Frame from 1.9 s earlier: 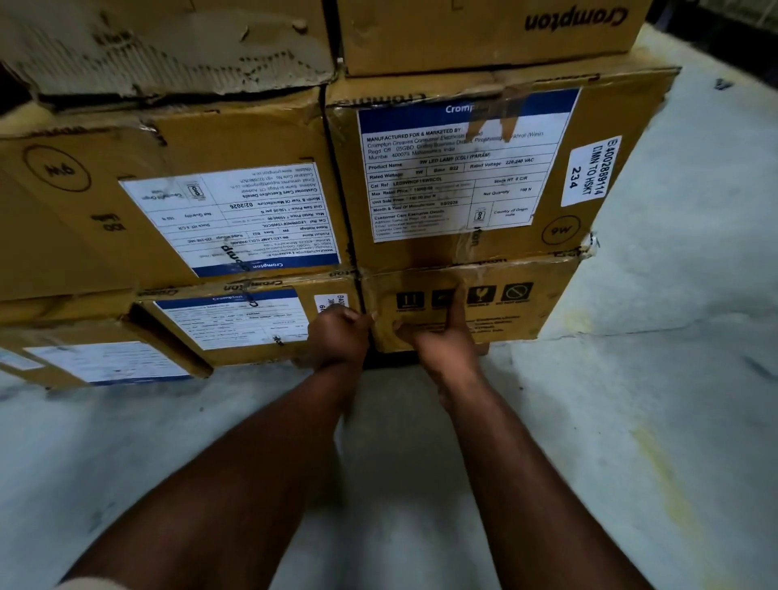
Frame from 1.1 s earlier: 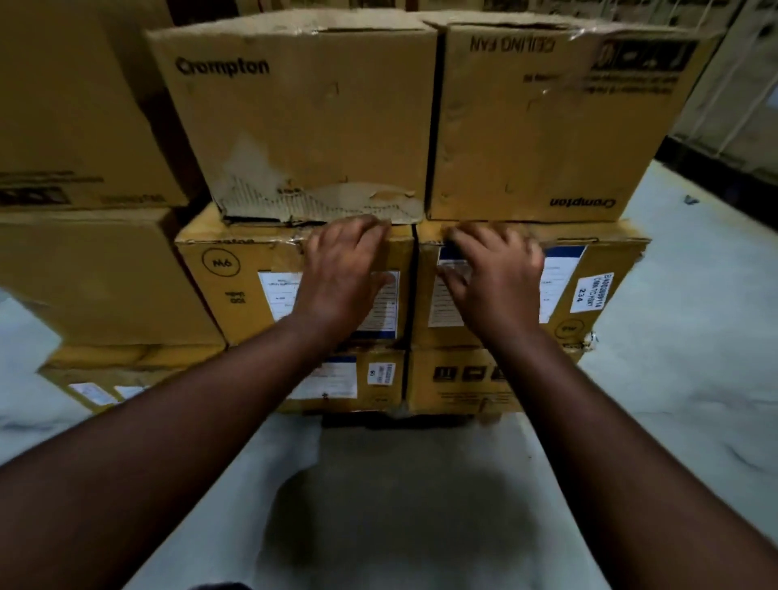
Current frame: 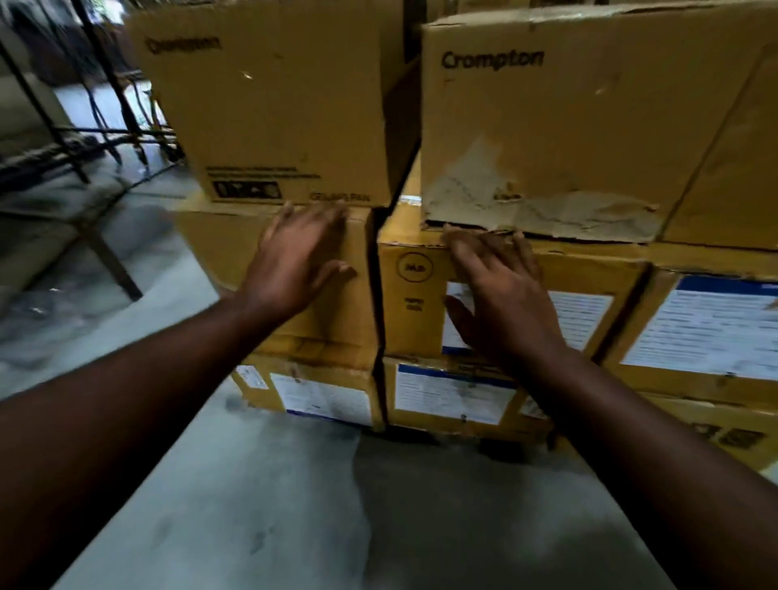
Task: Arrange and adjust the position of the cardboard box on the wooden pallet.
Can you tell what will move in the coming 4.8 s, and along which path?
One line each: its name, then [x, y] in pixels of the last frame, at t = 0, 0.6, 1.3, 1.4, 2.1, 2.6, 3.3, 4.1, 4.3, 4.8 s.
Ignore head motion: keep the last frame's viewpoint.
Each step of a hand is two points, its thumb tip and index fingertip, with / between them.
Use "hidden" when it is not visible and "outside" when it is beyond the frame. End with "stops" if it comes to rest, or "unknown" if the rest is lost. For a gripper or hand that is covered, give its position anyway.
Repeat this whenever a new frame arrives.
strapped yellow-brown carton with white label: [310, 389] [310, 389] [310, 389] [310, 389] [310, 389] [310, 392] [317, 388] [304, 376] stops
left hand: [346, 261]/[340, 205] [373, 250]/[351, 208] [228, 205]/[197, 218] [229, 205]/[199, 216] [265, 288]/[209, 249] [293, 369]/[243, 333] [300, 369]/[257, 341] [379, 373]/[379, 359] [378, 362]/[381, 354] [378, 367]/[380, 367]
right hand: [446, 296]/[453, 226] [423, 256]/[422, 232] [368, 244]/[367, 212] [364, 237]/[366, 214] [359, 272]/[375, 215] [380, 400]/[363, 371] [405, 402]/[382, 381] [417, 375]/[413, 367] stops

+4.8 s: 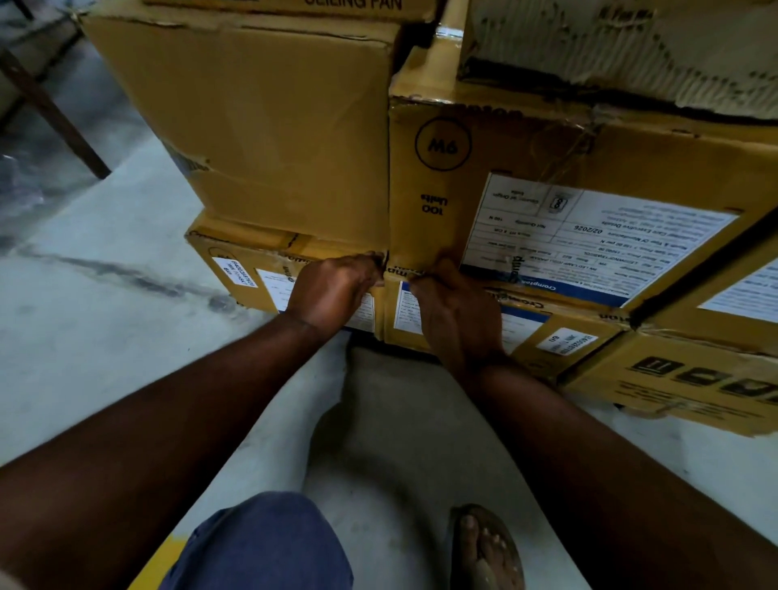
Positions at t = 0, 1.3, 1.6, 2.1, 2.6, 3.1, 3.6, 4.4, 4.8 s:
strapped yellow-brown carton with white label: [289, 277] [320, 302] [320, 302] [320, 302] [320, 302] [320, 302] [320, 302] [320, 302] [303, 279]

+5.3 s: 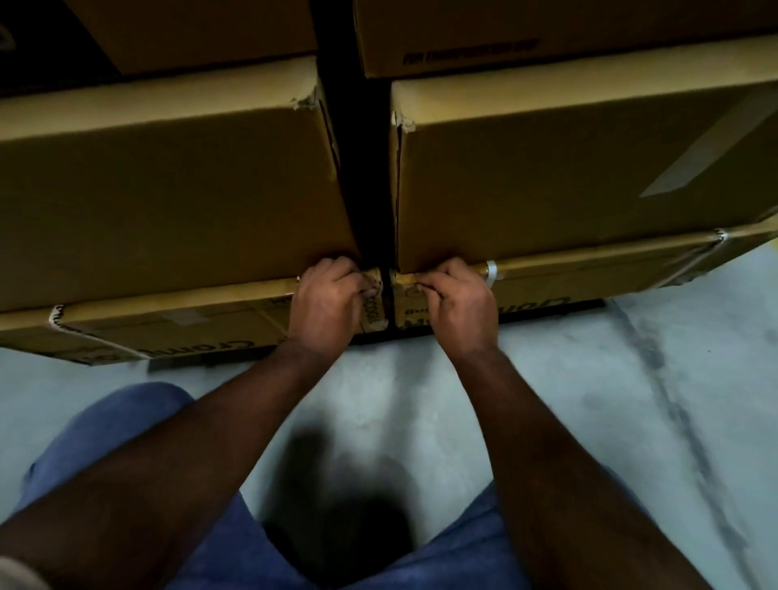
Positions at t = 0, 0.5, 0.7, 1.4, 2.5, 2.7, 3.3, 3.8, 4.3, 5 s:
strapped yellow-brown carton with white label: [571, 280] [552, 278] [556, 278] [568, 273] [585, 262] [585, 262] [585, 262] hidden hidden hidden
strapped yellow-brown carton with white label: [194, 322] [179, 322] [185, 321] [199, 321] [221, 334] stops
left hand: [357, 294]/[361, 291] [358, 289]/[364, 288] [367, 291]/[361, 286] [388, 286]/[385, 284] [297, 294]/[315, 279] [12, 291]/[59, 236] unknown
right hand: [427, 287]/[423, 281] [421, 281]/[411, 277] [420, 290]/[413, 279] [493, 257]/[553, 258] [373, 306]/[371, 284] [184, 298]/[156, 260] unknown

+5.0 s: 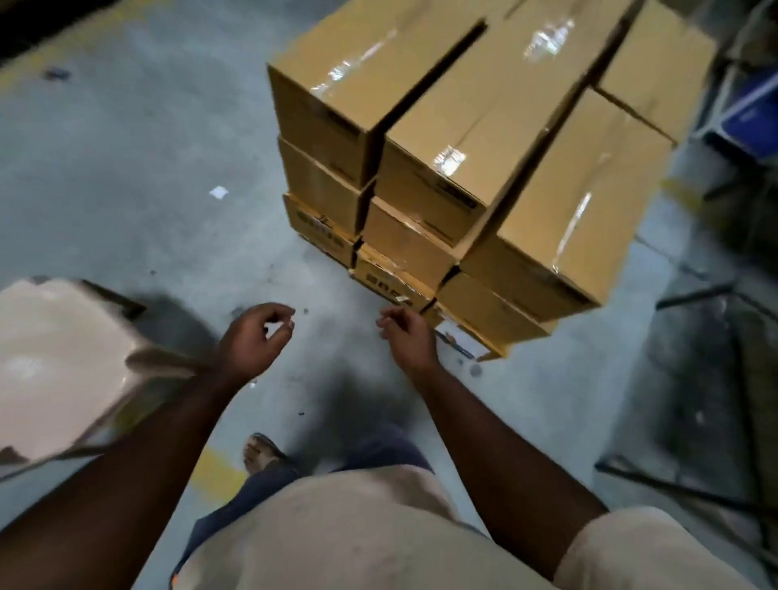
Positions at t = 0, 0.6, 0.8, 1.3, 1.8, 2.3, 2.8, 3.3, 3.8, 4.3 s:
strapped yellow-brown carton with white label: [468, 337] [468, 337] [468, 337] [463, 325] [461, 324] [458, 324] [460, 326] [468, 332] stops
left hand: [290, 326]/[295, 319] [394, 311]/[396, 308] [409, 316]/[413, 310] [424, 308]/[429, 293] [434, 310]/[435, 300] [430, 304]/[428, 300] [423, 304]/[428, 295] [414, 292]/[419, 288] [398, 289]/[401, 285] [338, 240]/[346, 236]
right hand: [383, 320]/[380, 315] [426, 327]/[427, 321] [443, 335]/[445, 330] [477, 332]/[492, 348] [486, 337]/[509, 357] [481, 329]/[503, 345] [456, 325]/[469, 332] [436, 305]/[439, 303] [403, 291]/[403, 281] [370, 263]/[372, 257]

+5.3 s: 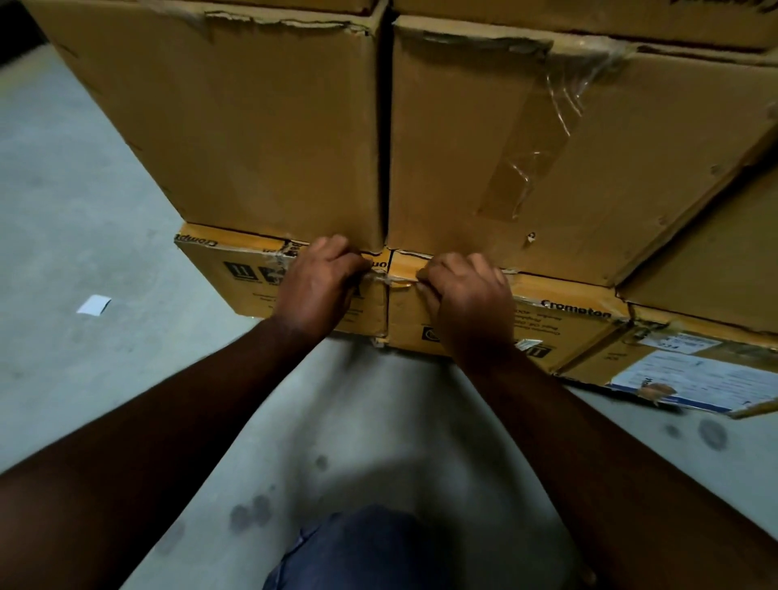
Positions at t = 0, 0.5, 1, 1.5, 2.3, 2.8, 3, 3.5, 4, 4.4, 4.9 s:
plain brown cardboard box: [717, 255] [717, 255] [717, 255] [717, 255] [717, 255] [717, 255] [717, 255] outside outside outside outside
left hand: [355, 279]/[363, 260] [358, 281]/[363, 258] [369, 255]/[365, 235] [202, 44]/[30, 3] [236, 72]/[83, 41] [697, 222]/[751, 113] outside outside outside outside [773, 118]/outside
right hand: [428, 282]/[430, 270] [432, 281]/[426, 262] [408, 267]/[409, 240] [392, 99]/[387, 1] [356, 164]/[367, 31] outside outside outside outside [707, 228]/outside [633, 247]/[752, 166]

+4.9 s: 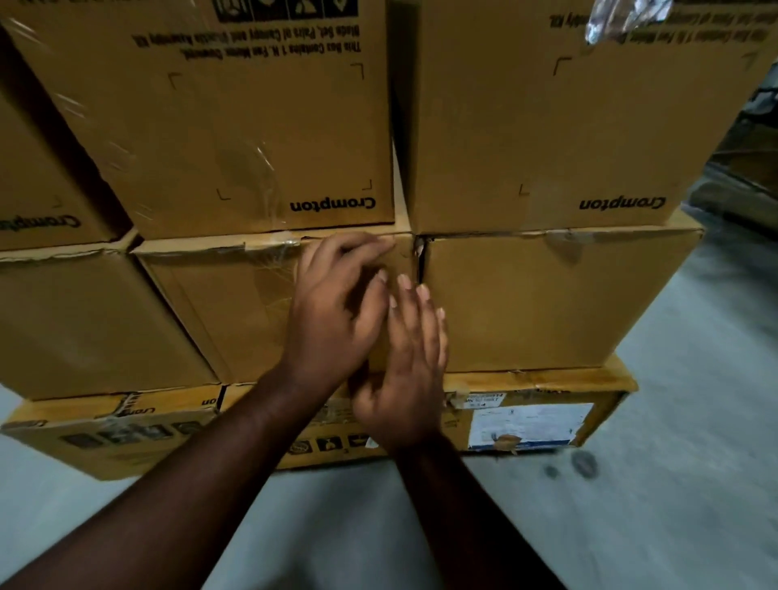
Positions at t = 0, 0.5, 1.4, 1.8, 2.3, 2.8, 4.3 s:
brown Crompton ceiling fan box: [571, 116] [571, 116] [507, 70] [502, 79] [492, 43] outside outside
left hand: [376, 273]/[382, 240] outside outside outside outside outside outside
right hand: [361, 356]/[391, 295] outside outside outside outside/[652, 9] outside outside

